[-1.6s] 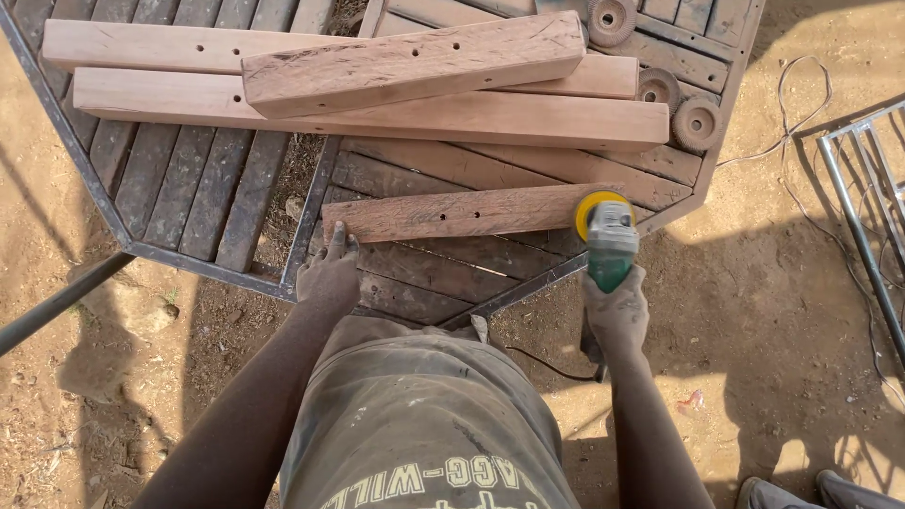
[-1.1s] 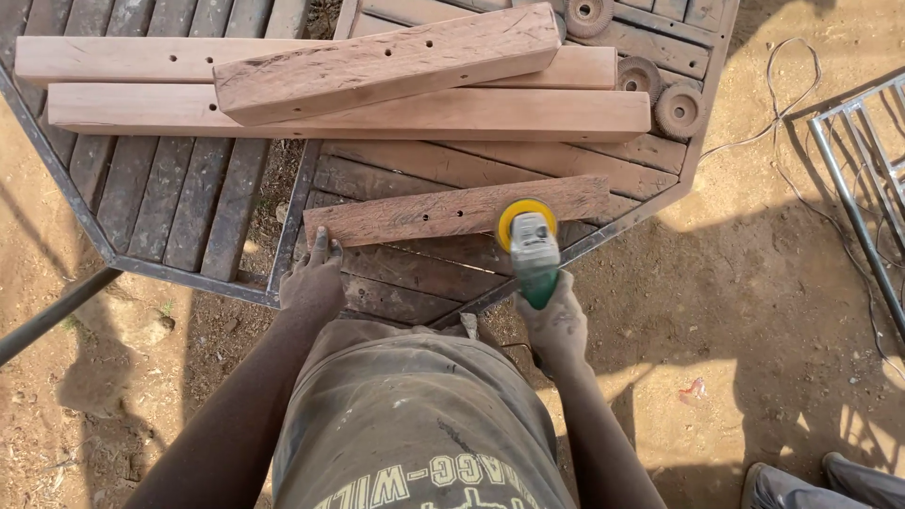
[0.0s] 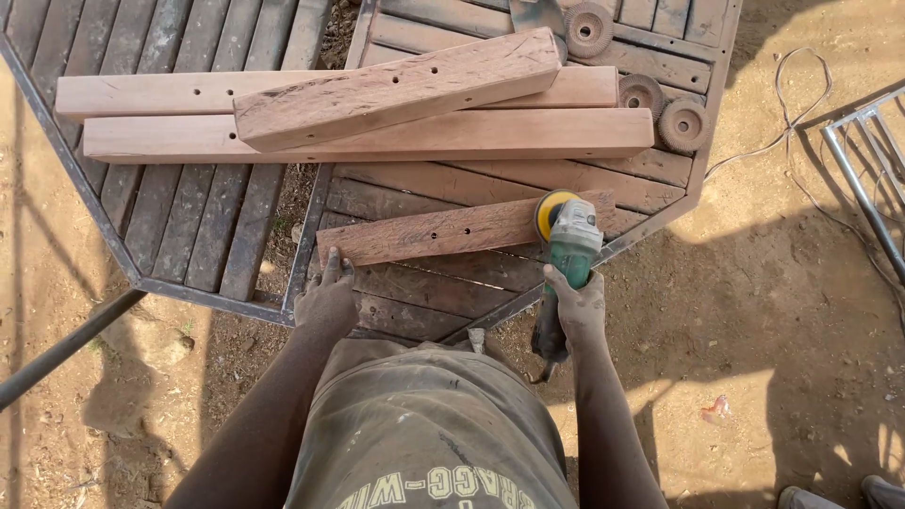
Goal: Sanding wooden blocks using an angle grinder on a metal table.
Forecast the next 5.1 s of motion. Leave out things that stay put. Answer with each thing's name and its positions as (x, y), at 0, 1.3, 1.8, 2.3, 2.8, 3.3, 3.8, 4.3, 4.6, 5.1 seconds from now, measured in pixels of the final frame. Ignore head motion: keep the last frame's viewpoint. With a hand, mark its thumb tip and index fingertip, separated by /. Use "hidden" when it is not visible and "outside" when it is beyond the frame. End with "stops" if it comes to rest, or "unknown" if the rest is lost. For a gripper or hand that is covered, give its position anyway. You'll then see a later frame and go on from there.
green angle grinder with yellow disc: (570, 262) (446, 252) (601, 241) (370, 256) (419, 252) (364, 263) (403, 280) (441, 291) (507, 279) (538, 279)
left hand: (358, 308)/(347, 266) (353, 302)/(348, 263) (347, 301)/(349, 263) (304, 295)/(308, 271) (277, 290)/(287, 280) (265, 276)/(276, 272) (258, 275)/(271, 278) (251, 279)/(255, 284) (308, 259)/(304, 262) (375, 261)/(334, 248)
right hand: (542, 264)/(569, 273) (443, 283)/(480, 251) (566, 257)/(612, 257) (360, 284)/(398, 258) (391, 274)/(435, 269) (348, 293)/(390, 271) (385, 303)/(429, 292) (413, 311)/(457, 302) (472, 297)/(515, 301) (517, 301)/(553, 286)

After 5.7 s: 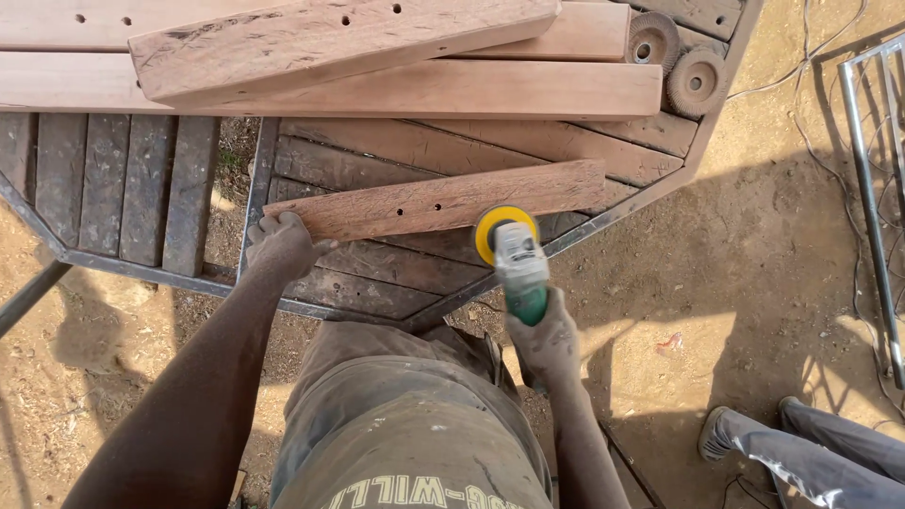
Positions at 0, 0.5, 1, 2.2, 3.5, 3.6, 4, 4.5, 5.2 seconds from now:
green angle grinder with yellow disc: (523, 284) (615, 277) (481, 283) (602, 244) (337, 261) (311, 264) (416, 252) (315, 260) (358, 288)
left hand: (336, 246)/(286, 226) (332, 248)/(284, 228) (337, 247)/(285, 226) (341, 245)/(291, 226) (222, 227)/(242, 239) (221, 239)/(242, 247) (229, 229)/(242, 239) (200, 235)/(211, 241) (178, 206)/(192, 220)
right hand: (511, 314)/(540, 293) (579, 291)/(607, 292) (477, 316)/(504, 293) (567, 263)/(604, 261) (330, 297)/(369, 266) (309, 303)/(344, 269) (383, 274)/(433, 273) (301, 296)/(345, 267) (338, 321)/(386, 295)

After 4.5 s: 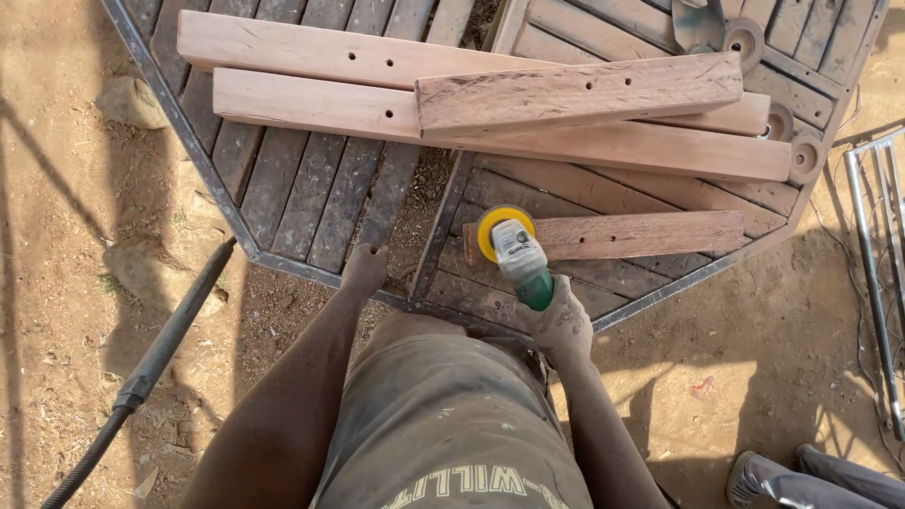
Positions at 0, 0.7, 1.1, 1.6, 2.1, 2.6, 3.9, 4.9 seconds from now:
green angle grinder with yellow disc: (527, 276) (550, 304) (679, 302) (793, 311) (764, 353) (729, 335) (651, 312) (559, 309)
short reddish wooden block with holes: (605, 236) (605, 236) (609, 236) (604, 235) (597, 238) (608, 270) (630, 257) (632, 262)
left hand: (384, 248)/(383, 255) (395, 220)/(391, 233) (522, 247)/(494, 224) (531, 255)/(512, 225) (583, 259)/(576, 222) (572, 310)/(580, 274) (491, 303)/(482, 262) (491, 306)/(486, 263)
right hand: (517, 306)/(550, 284) (537, 332)/(570, 312) (649, 317)/(684, 321) (767, 300)/(774, 318) (740, 362)/(747, 363) (696, 349)/(712, 350) (620, 331)/(650, 326) (550, 339)/(582, 319)

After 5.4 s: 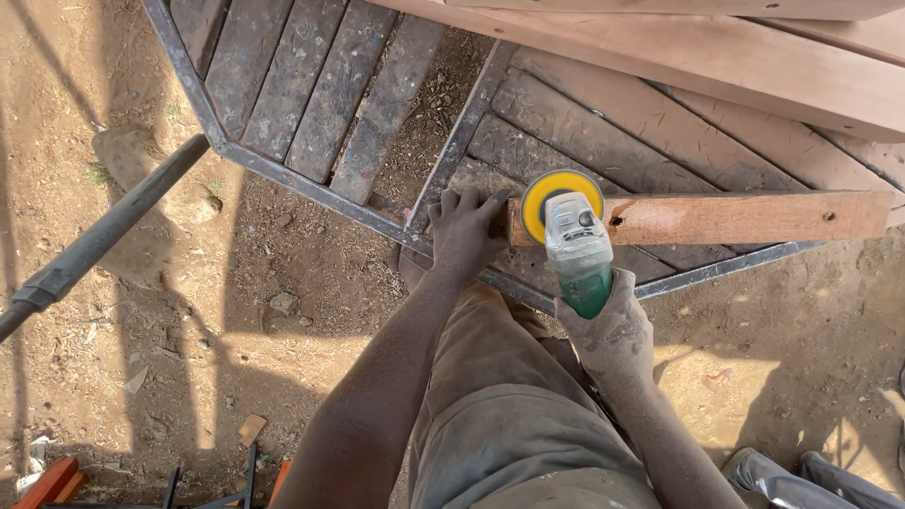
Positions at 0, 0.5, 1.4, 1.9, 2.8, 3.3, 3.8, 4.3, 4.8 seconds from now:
green angle grinder with yellow disc: (581, 264) (576, 270) (617, 289) (637, 303) (696, 300) (635, 275) (725, 272) (592, 248) (745, 262)
right hand: (564, 301)/(608, 280) (562, 305)/(606, 284) (588, 328)/(637, 310) (611, 337)/(659, 322) (658, 321)/(705, 328) (615, 309)/(659, 294) (685, 293)/(738, 296) (583, 287)/(629, 260) (710, 285)/(760, 284)

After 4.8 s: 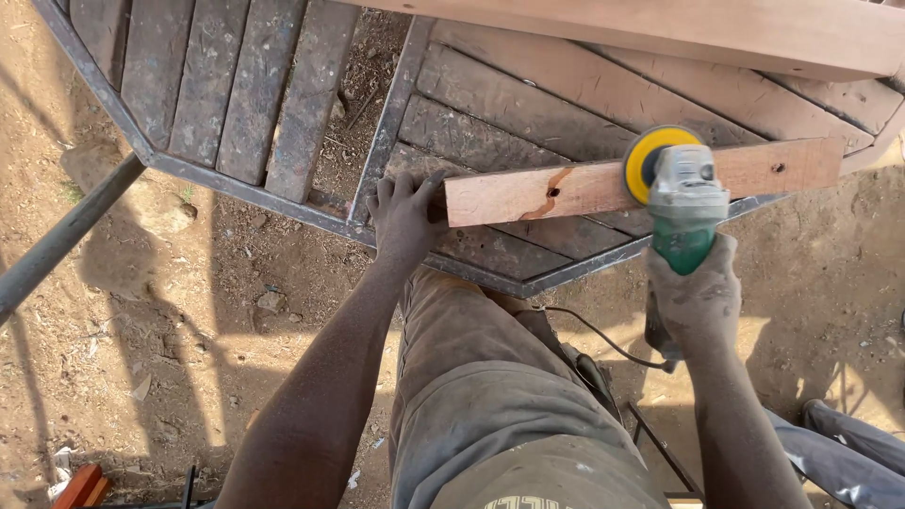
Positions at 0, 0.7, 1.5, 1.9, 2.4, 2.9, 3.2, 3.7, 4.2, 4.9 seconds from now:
green angle grinder with yellow disc: (684, 226) (609, 236) (636, 267) (694, 268) (683, 236) (689, 227) (764, 241) (555, 232) (679, 230) (532, 232)
left hand: (446, 229)/(445, 174) (453, 224)/(444, 170) (459, 228)/(444, 173) (458, 228)/(442, 176) (458, 227)/(441, 181) (458, 225)/(444, 172) (461, 223)/(444, 168) (451, 223)/(445, 167) (450, 223)/(442, 167) (416, 197)/(440, 177)
right hand: (651, 253)/(702, 248) (591, 274)/(640, 250) (615, 298)/(664, 273) (662, 295)/(711, 280) (649, 270)/(698, 255) (661, 264)/(711, 247) (718, 259)/(770, 272) (556, 277)/(594, 233) (637, 258)/(696, 252) (517, 274)/(562, 243)

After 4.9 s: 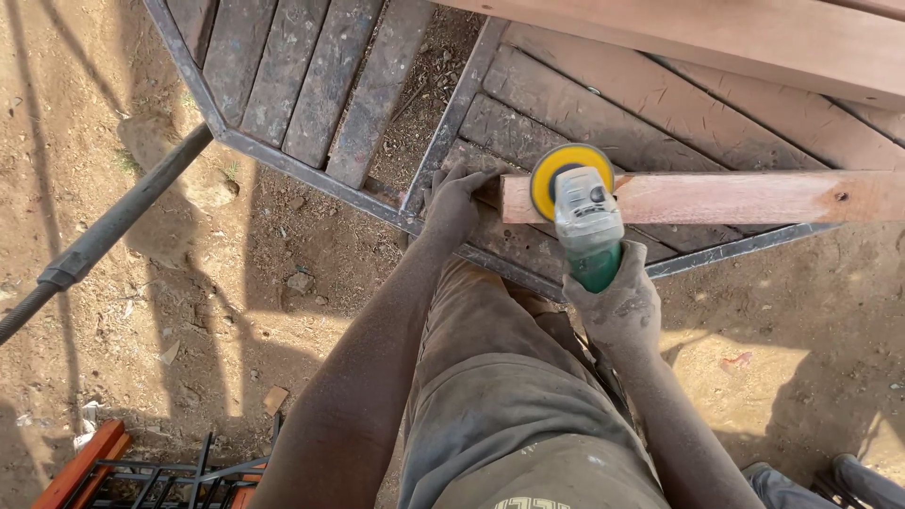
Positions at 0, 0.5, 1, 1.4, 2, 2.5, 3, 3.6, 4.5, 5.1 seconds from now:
green angle grinder with yellow disc: (590, 239) (578, 265) (687, 253) (586, 256) (790, 262) (721, 247) (866, 287) (740, 265) (740, 295) (820, 324)
short reddish wooden block with holes: (707, 198) (708, 199) (699, 195) (704, 193) (709, 195) (602, 195) (601, 199) (613, 197) (608, 191) (623, 198)
left hand: (473, 194)/(498, 177) (475, 198)/(499, 176) (475, 198)/(498, 174) (484, 189)/(499, 170) (572, 228)/(582, 170) (478, 215)/(486, 167) (491, 219)/(489, 165) (548, 176)/(550, 167) (537, 193)/(556, 158) (564, 168)/(565, 162)
right hand: (571, 278)/(619, 252) (565, 300)/(609, 273) (647, 278)/(704, 275) (578, 296)/(624, 261) (745, 281)/(795, 290) (692, 283)/(742, 266) (812, 297)/(860, 309) (716, 302)/(767, 284) (708, 328)/(759, 309) (771, 336)/(821, 340)

